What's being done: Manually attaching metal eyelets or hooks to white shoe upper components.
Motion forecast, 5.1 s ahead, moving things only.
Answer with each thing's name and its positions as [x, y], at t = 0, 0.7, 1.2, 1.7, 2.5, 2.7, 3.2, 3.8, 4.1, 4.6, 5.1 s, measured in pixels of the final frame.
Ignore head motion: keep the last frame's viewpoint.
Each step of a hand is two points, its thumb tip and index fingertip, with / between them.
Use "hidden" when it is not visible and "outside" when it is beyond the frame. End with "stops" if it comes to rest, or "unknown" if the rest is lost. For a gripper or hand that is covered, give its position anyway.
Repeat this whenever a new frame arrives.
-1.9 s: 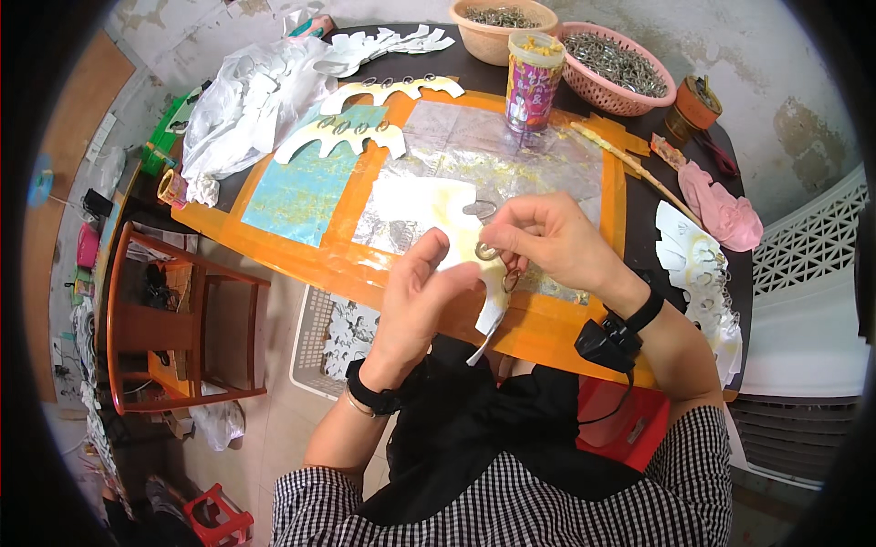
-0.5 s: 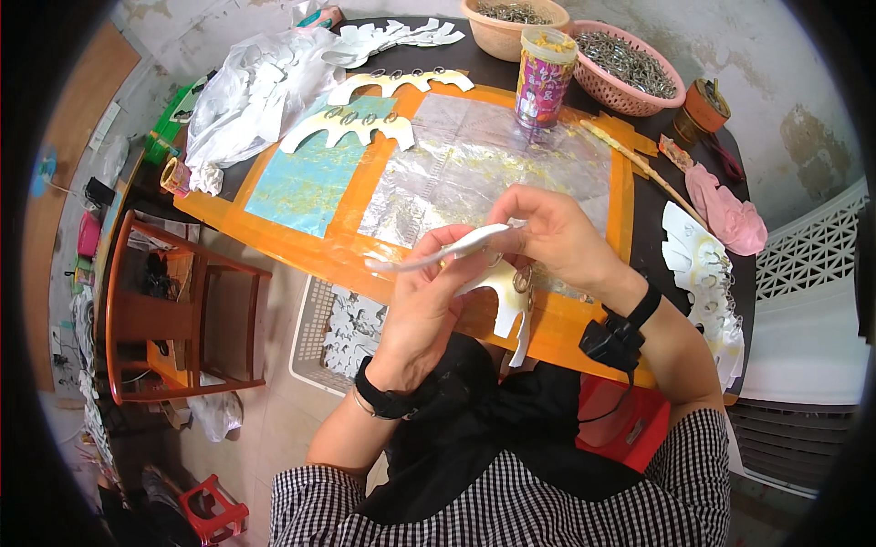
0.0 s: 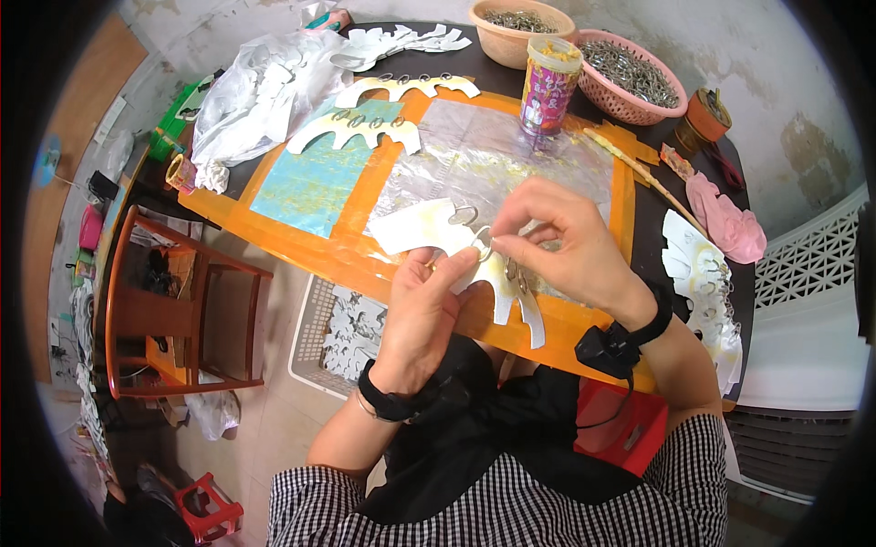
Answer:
white scalloped shoe upper piece with metal rings: [472, 260] [472, 258] [501, 270] [505, 275] [510, 269] [506, 280] [511, 288] [514, 285] [510, 287] [514, 292] [517, 287]
left hand: [466, 252]/[463, 239] [473, 269]/[447, 245] [581, 351]/[589, 320] [460, 276]/[465, 256] [482, 291]/[447, 225] [431, 279]/[415, 212] [491, 285]/[499, 224] [501, 279]/[505, 222] [500, 282]/[511, 238] [500, 288]/[514, 273] [498, 287]/[510, 276]
right hand: [499, 244]/[498, 233] [495, 268]/[507, 264] [518, 257]/[520, 248] [519, 268]/[523, 262] [525, 254]/[530, 246] [519, 268]/[524, 262] [520, 276]/[525, 270] [521, 270]/[526, 267] [528, 284]/[538, 284] [545, 303]/[546, 300] [544, 276]/[538, 263]

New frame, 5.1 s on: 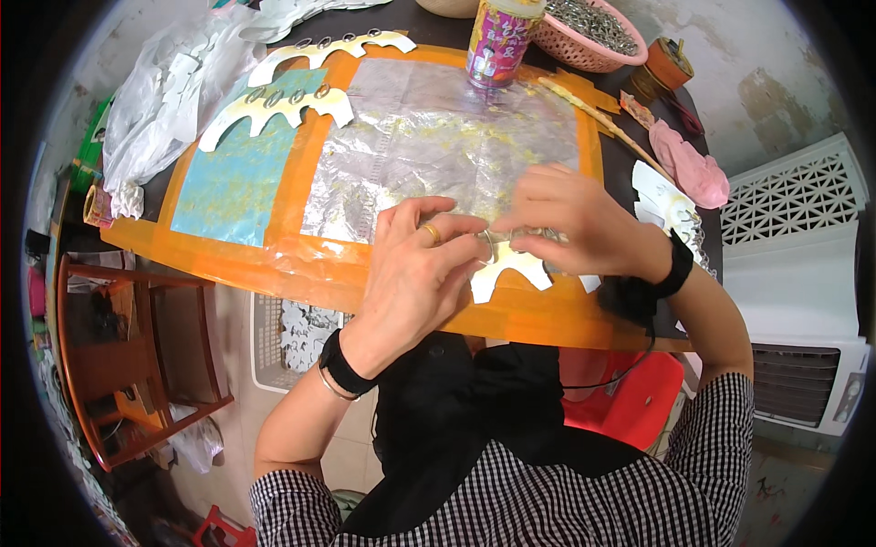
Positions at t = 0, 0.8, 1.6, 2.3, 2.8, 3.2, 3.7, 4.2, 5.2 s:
left hand: [467, 265]/[480, 253] [473, 263]/[484, 257] [459, 269]/[488, 262] [458, 270]/[484, 264] [458, 283]/[483, 274] [457, 287]/[485, 274] [460, 282]/[479, 274] [449, 280]/[473, 265] [461, 254]/[446, 249]
right hand: [519, 248]/[510, 234] [501, 252]/[491, 244] [500, 252]/[498, 251] [515, 268]/[521, 262] [525, 302]/[533, 291] [524, 300]/[528, 286] [518, 292]/[523, 285] [525, 274]/[507, 264] [515, 279]/[511, 270]

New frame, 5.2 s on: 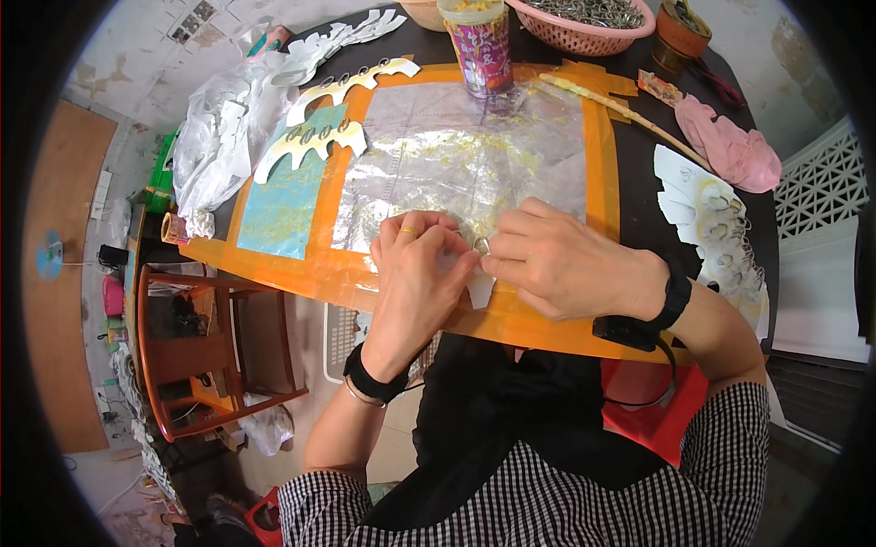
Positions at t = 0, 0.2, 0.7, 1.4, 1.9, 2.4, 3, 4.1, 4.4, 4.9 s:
left hand: [469, 260]/[457, 256] [469, 262]/[458, 258] [464, 265]/[453, 259] [455, 273]/[465, 255] [470, 283]/[472, 265] [470, 269]/[476, 261] [455, 282]/[466, 269] [495, 343]/[485, 284] [485, 335]/[480, 289] [469, 314]/[482, 286]
right hand: [516, 283]/[514, 275] [517, 281]/[515, 275] [514, 282]/[513, 274] [512, 282]/[517, 278] [503, 270]/[503, 257] [503, 271]/[505, 259] [502, 275]/[504, 271] [529, 304]/[519, 281] [531, 302]/[519, 282] [527, 292]/[517, 274]

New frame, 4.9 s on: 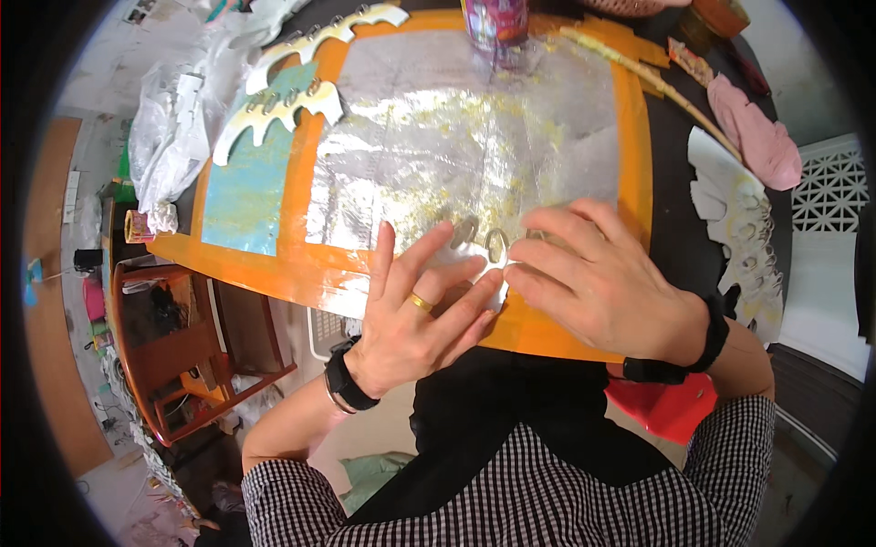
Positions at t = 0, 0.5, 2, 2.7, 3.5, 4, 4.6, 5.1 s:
white scalloped shoe upper piece with metal rings: [495, 273] [492, 265] [536, 246] [544, 239] [554, 237] [530, 244] [528, 243] [514, 236]
left hand: [475, 311]/[490, 281] [466, 263]/[448, 203] [517, 214]/[548, 221] [528, 194]/[549, 235] [484, 201]/[556, 204] [547, 272]/[543, 221] [566, 272]/[550, 232] [550, 264]/[532, 231]
right hand: [545, 292]/[534, 270] [542, 287]/[533, 270] [565, 270]/[590, 254] [567, 245]/[584, 247] [569, 218]/[569, 237] [567, 235]/[570, 258] [559, 239]/[569, 254] [558, 238]/[553, 238]

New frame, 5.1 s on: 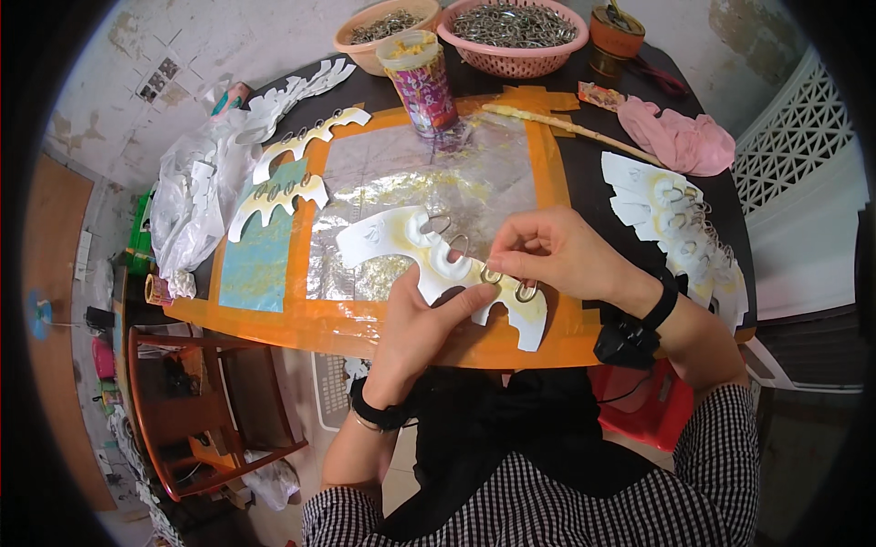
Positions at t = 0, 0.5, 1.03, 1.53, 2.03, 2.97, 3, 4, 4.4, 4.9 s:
white scalloped shoe upper piece with metal rings: [458, 273] [457, 263] [456, 267] [436, 278] [439, 277] [461, 293] stops
left hand: [490, 290]/[475, 269] [483, 282]/[459, 253] [474, 282]/[450, 251] [468, 288]/[434, 254] [472, 287]/[436, 252] [425, 307]/[401, 269] [441, 306]/[420, 262] [467, 304]/[463, 298] [464, 304]/[460, 299] [461, 304]/[460, 279]
right hand: [492, 268]/[491, 270] [493, 265]/[494, 264] [491, 261]/[496, 256] [490, 267]/[479, 258] [486, 275]/[479, 265] [485, 283]/[487, 277] [484, 284]/[487, 277] [497, 284]/[484, 278] [487, 292]/[482, 287] [493, 297]/[488, 292]

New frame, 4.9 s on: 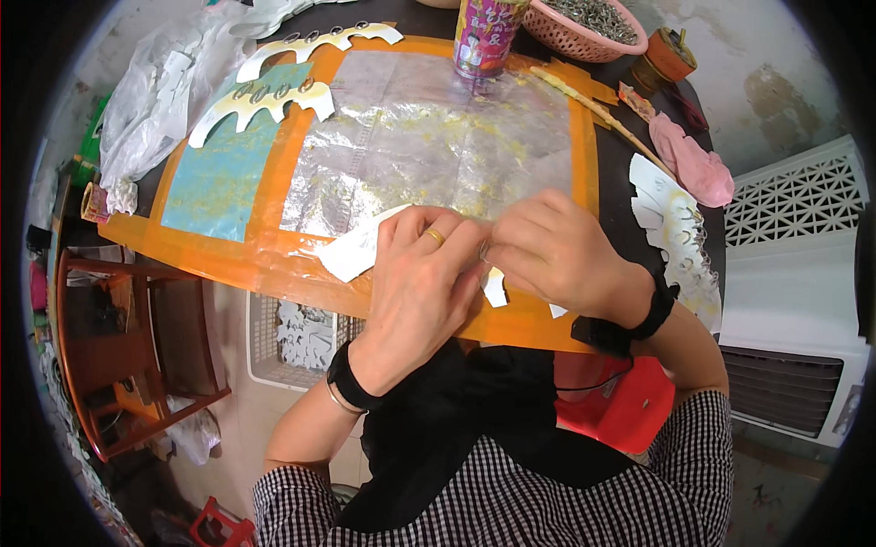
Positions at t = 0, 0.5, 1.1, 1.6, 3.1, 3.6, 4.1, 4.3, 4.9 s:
left hand: [473, 267]/[485, 239] [470, 267]/[494, 206] [475, 270]/[477, 257] [476, 270]/[481, 258] [479, 269]/[474, 265] [481, 273]/[477, 267] [476, 279]/[478, 269] [470, 284]/[480, 270] [460, 280]/[464, 273]
right hand: [510, 266]/[510, 261] [508, 262]/[508, 254] [515, 265]/[506, 254] [510, 252]/[494, 242] [530, 292]/[534, 290] [521, 300]/[533, 298] [517, 294]/[528, 294] [518, 292]/[516, 284] [518, 291]/[504, 270]

